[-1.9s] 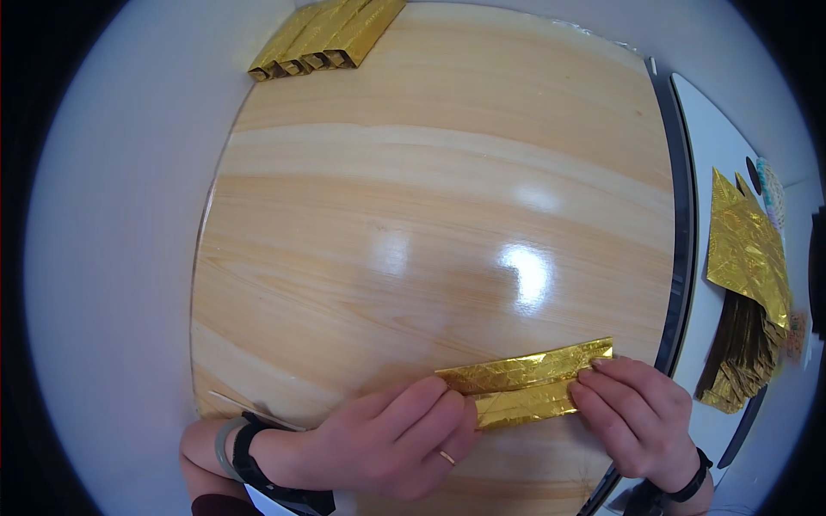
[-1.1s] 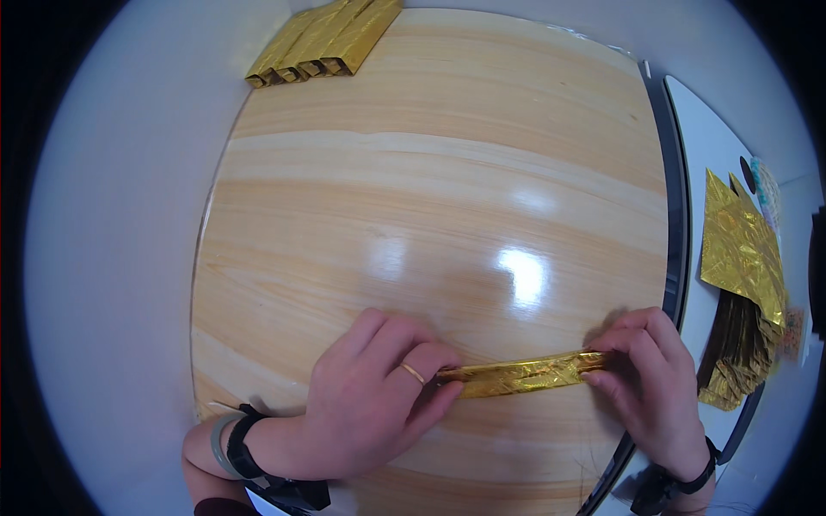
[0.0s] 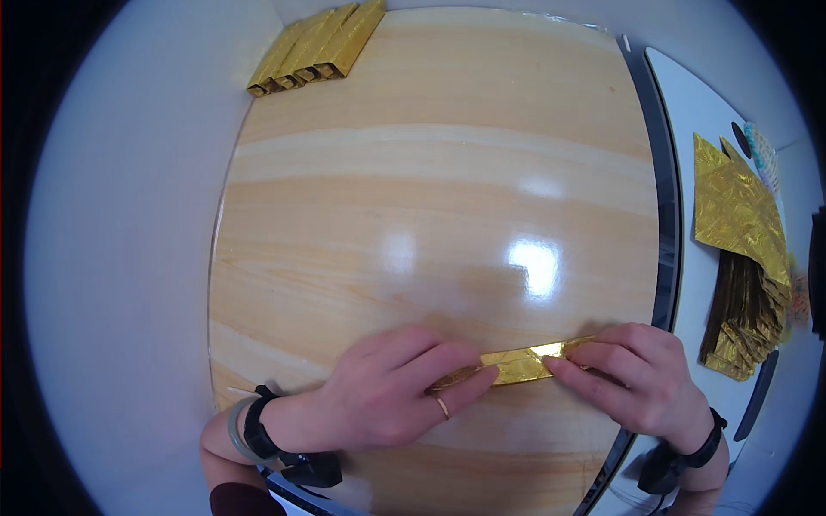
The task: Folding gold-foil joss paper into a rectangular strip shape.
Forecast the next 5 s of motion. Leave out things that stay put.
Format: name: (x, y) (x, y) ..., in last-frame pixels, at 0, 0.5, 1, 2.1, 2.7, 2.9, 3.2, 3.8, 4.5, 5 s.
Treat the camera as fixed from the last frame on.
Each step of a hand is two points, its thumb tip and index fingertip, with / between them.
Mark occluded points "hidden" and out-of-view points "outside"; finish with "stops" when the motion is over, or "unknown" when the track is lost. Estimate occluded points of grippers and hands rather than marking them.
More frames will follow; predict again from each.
folded gold-foil paper strip: (519, 365) (518, 367) (524, 358) (518, 356) (525, 344) (513, 355) (521, 352) (514, 335) (519, 289) (541, 280)
left hand: (459, 386)/(483, 374) (458, 392)/(478, 389) (450, 399)/(483, 387) (448, 392)/(508, 382) (458, 392)/(496, 271) (453, 398)/(496, 284) (447, 394)/(494, 296) (510, 249)/(507, 138) (491, 188)/(482, 125) (464, 210)/(449, 120)
right hand: (584, 380)/(557, 361) (575, 383)/(547, 371) (574, 374)/(559, 361) (545, 438)/(555, 327) (487, 471)/(473, 377) (526, 454)/(515, 361) (558, 445)/(545, 358) (541, 417)/(538, 327) (537, 409)/(534, 302) (453, 429)/(473, 272)

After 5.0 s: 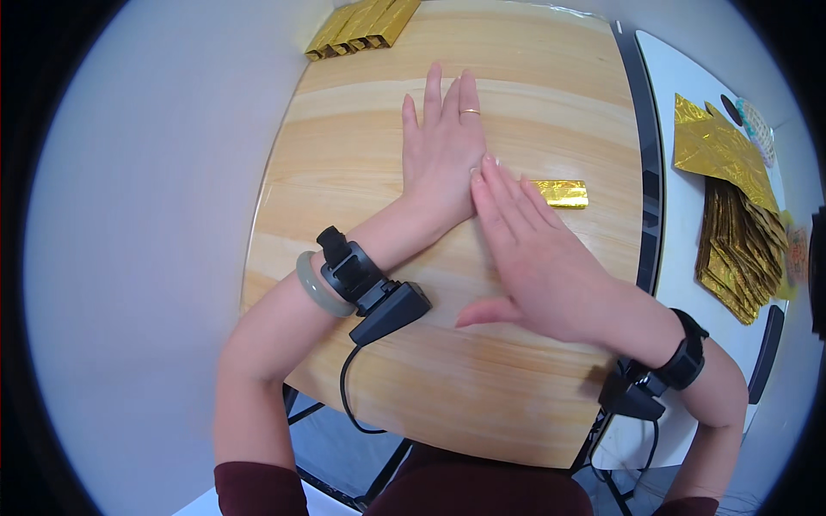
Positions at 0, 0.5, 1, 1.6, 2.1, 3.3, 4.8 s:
folded gold-foil paper strip: (539, 193) (506, 196) (504, 201) (514, 196) (541, 202) (605, 188) (623, 292)
left hand: (480, 149)/(467, 78) (472, 130)/(467, 78) (486, 143)/(467, 90) (481, 179)/(473, 98) (530, 212)/(545, 185) (596, 213)/(638, 176) (572, 277)/(589, 254)
right hand: (464, 323)/(484, 179) (570, 306)/(571, 181) (511, 320)/(508, 176) (569, 281)/(564, 180) (569, 220)/(566, 200) unknown

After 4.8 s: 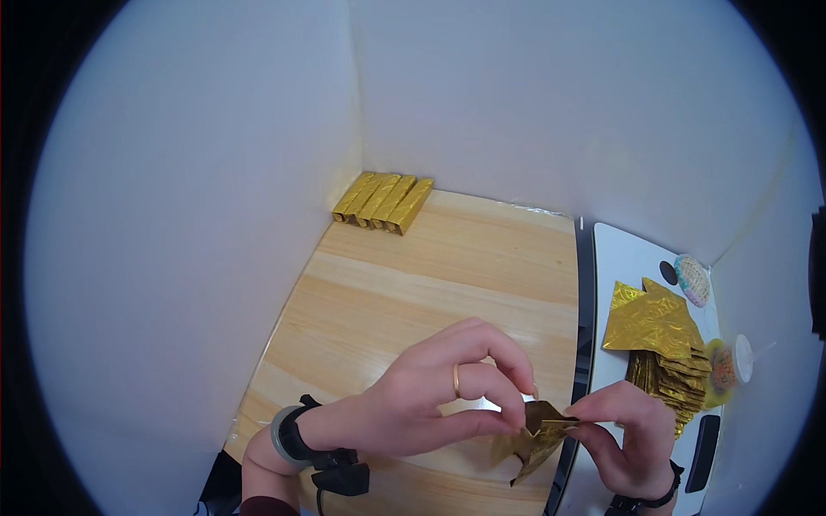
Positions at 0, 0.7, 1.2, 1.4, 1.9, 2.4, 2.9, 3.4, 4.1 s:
folded gold-foil paper strip: (537, 439) (510, 463) (520, 462) (518, 463) (514, 454) (492, 471) (481, 483) (463, 485) (553, 349)
left hand: (509, 433)/(516, 423) (520, 450)/(524, 442) (520, 451)/(521, 440) (518, 452)/(518, 442) (525, 435)/(520, 426) (528, 449)/(530, 427) (526, 471)/(516, 456) (527, 463)/(507, 455) (424, 317)/(425, 284)
right hand: (562, 426)/(578, 415) (551, 450)/(563, 427) (552, 445)/(569, 429) (553, 443)/(569, 429) (545, 451)/(559, 430) (543, 466)/(549, 445) (541, 472)/(543, 450) (530, 476)/(536, 456) (631, 358)/(630, 355)

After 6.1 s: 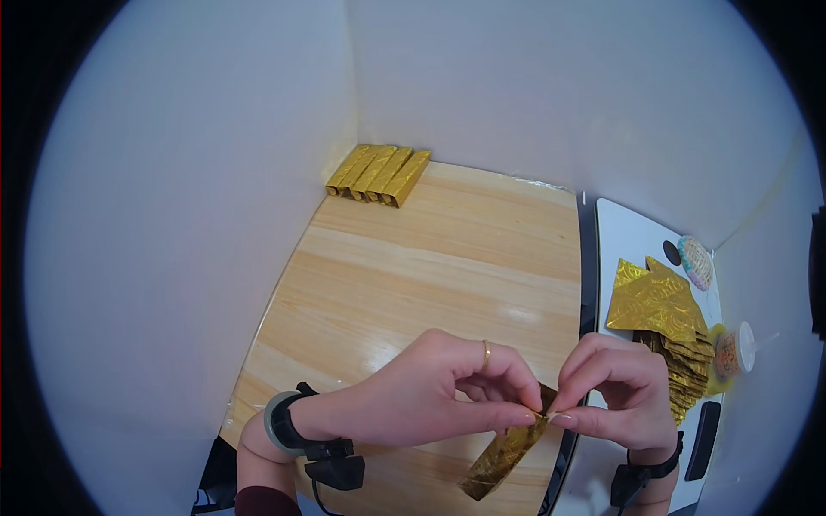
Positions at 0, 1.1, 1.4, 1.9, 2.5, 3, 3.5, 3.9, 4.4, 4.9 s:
folded gold-foil paper strip: (508, 449) (506, 457) (501, 448) (496, 445) (522, 453) (531, 448) (514, 468) (504, 432) (552, 412) (559, 419)
left hand: (523, 424)/(532, 409) (520, 430)/(538, 414) (522, 423)/(536, 413) (525, 425)/(540, 416) (529, 420)/(540, 408) (530, 415)/(539, 397) (529, 432)/(539, 420) (523, 422)/(549, 350) (521, 438)/(566, 352) (526, 423)/(564, 369)
right hand: (553, 425)/(554, 407) (553, 430)/(568, 381) (553, 429)/(570, 395) (551, 434)/(565, 406) (557, 416)/(580, 389) (553, 415)/(555, 376) (547, 434)/(557, 391) (563, 416)/(588, 381) (557, 426)/(590, 405) (552, 429)/(585, 409)

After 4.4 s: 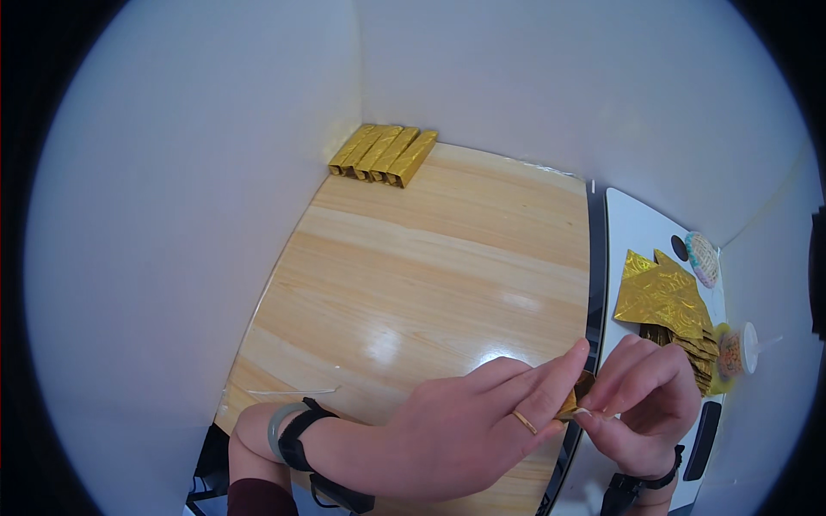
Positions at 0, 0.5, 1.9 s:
folded gold-foil paper strip: (565, 408) (573, 415) (572, 364)
left hand: (529, 434)/(582, 345) (535, 418)/(581, 363) (549, 425)/(570, 299)
right hand: (570, 423)/(608, 402) (565, 426)/(602, 406) (610, 392)/(653, 364)

